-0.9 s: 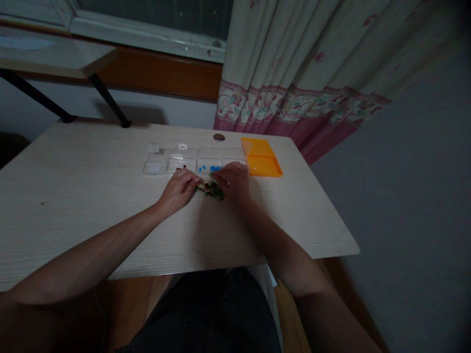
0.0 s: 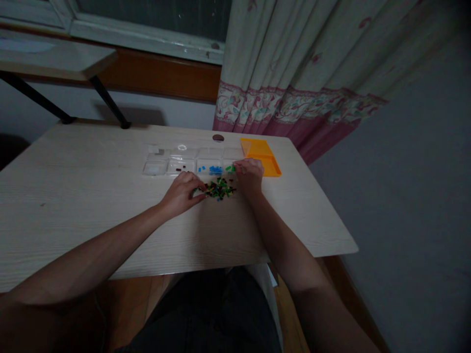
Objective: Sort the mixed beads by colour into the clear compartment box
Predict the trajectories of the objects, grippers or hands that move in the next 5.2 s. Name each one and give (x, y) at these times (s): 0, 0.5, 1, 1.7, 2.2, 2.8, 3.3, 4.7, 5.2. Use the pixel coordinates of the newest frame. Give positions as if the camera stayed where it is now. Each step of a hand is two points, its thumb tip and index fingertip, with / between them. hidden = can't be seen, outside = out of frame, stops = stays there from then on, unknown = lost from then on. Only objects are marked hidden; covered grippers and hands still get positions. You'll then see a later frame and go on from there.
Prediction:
small green bead: hidden hidden (202, 180) (200, 182) (199, 182) (234, 164) hidden hidden hidden
left hand: (205, 195)/(205, 190) (205, 195)/(205, 194) (199, 180)/(197, 183) (200, 181)/(197, 189) (200, 181)/(199, 188) (196, 178)/(199, 180) (198, 188)/(195, 183) (198, 179)/(197, 186) (200, 179)/(197, 190)
right hand: (237, 163)/(234, 164) (235, 163)/(232, 165) (207, 182)/(205, 178) (201, 186)/(200, 184) (202, 184)/(202, 184) (238, 164)/(235, 164) (237, 163)/(233, 162) (200, 186)/(198, 182) (200, 186)/(198, 185)

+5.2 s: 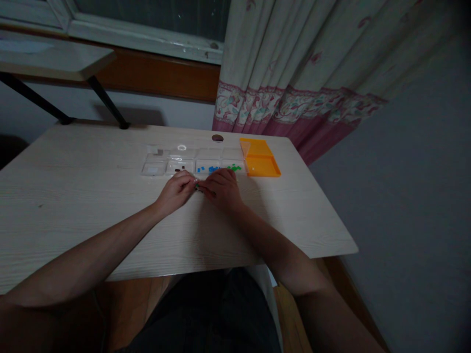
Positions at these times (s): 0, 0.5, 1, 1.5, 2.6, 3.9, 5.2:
small green bead: (197, 181) (235, 164) hidden hidden hidden hidden hidden
left hand: (198, 180)/(196, 190) (197, 178)/(201, 181) (197, 185)/(201, 182) (195, 189)/(196, 187) (196, 188)/(193, 188) (197, 180)/(196, 188) (195, 188)/(190, 183)
right hand: (199, 186)/(197, 186) (237, 162)/(235, 164) (239, 163)/(237, 162) (239, 163)/(236, 161) (238, 163)/(235, 162) (203, 182)/(202, 184) (237, 164)/(234, 163)

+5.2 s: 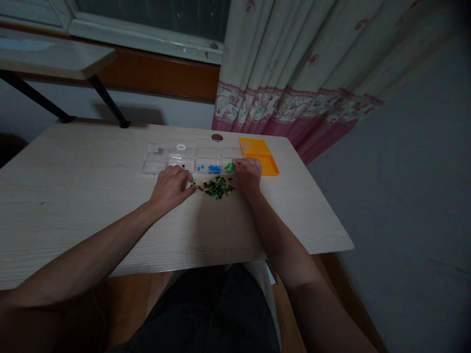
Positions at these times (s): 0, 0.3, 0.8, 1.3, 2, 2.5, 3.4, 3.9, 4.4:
small green bead: hidden (191, 184) (189, 186) hidden hidden hidden (198, 179) (197, 178) (232, 164)
left hand: (195, 186)/(190, 182) (194, 187)/(191, 183) (194, 187)/(188, 184) (195, 188)/(188, 186) (194, 188)/(187, 186) (194, 188)/(191, 186) (197, 178)/(195, 185) (196, 177)/(195, 185) (190, 173)/(194, 177)
right hand: (236, 163)/(233, 162) (236, 162)/(232, 162) (235, 163)/(232, 163) (235, 163)/(232, 163) (235, 163)/(231, 163) (235, 163)/(231, 164) (200, 184)/(198, 183) (200, 185)/(198, 185) (234, 162)/(231, 164)

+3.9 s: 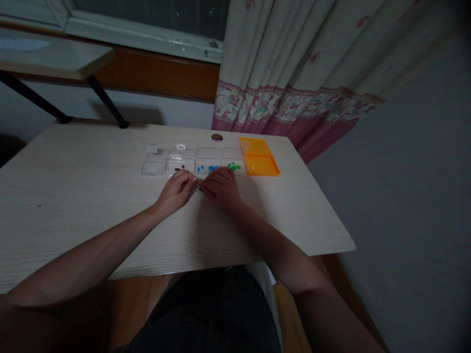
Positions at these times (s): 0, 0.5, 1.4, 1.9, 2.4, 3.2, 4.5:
small green bead: (197, 179) (232, 165) hidden hidden hidden hidden hidden
left hand: (196, 178)/(195, 186) (190, 174)/(194, 178) (193, 185)/(187, 191) (196, 196)/(193, 189) (196, 193)/(192, 190) (190, 183)/(184, 186) (199, 182)/(197, 190)
right hand: (200, 186)/(197, 186) (234, 162)/(231, 164) (235, 163)/(233, 163) (235, 163)/(232, 163) (234, 163)/(230, 164) (205, 185)/(203, 184) (201, 186)/(200, 185)

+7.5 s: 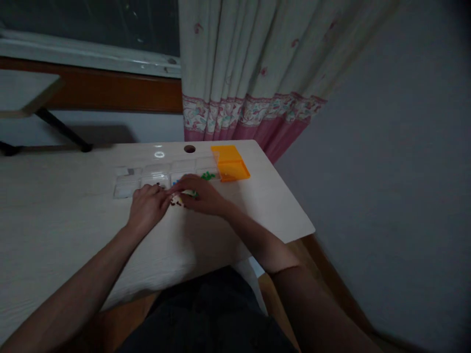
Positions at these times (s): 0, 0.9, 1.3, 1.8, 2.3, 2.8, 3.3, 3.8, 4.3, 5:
small green bead: hidden hidden hidden hidden hidden hidden hidden hidden (174, 196) (170, 239)

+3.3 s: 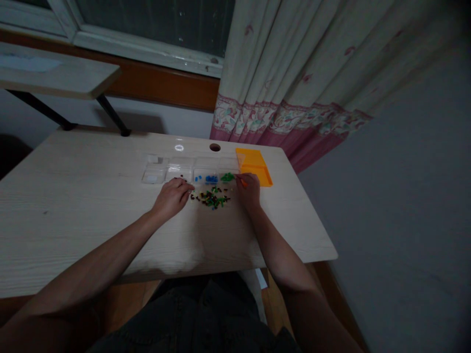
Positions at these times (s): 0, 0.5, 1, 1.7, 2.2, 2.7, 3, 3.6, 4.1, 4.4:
small green bead: hidden hidden (194, 190) (186, 231) (182, 239) (199, 198) (236, 176) hidden hidden hidden
left hand: (190, 192)/(194, 189) (193, 191)/(194, 191) (193, 192)/(191, 191) (196, 189)/(196, 193) (191, 186)/(191, 188) (194, 187)/(193, 190) (199, 196)/(200, 196) (205, 209)/(208, 205) (207, 211)/(207, 209) (202, 197)/(200, 198)
right hand: (237, 176)/(233, 176) (236, 176)/(232, 176) (222, 184)/(220, 183) (202, 196)/(200, 193) (182, 243)/(182, 239) (201, 202)/(201, 202) (238, 174)/(236, 175) (237, 175)/(233, 173) (232, 177)/(229, 175) (212, 193)/(209, 190)

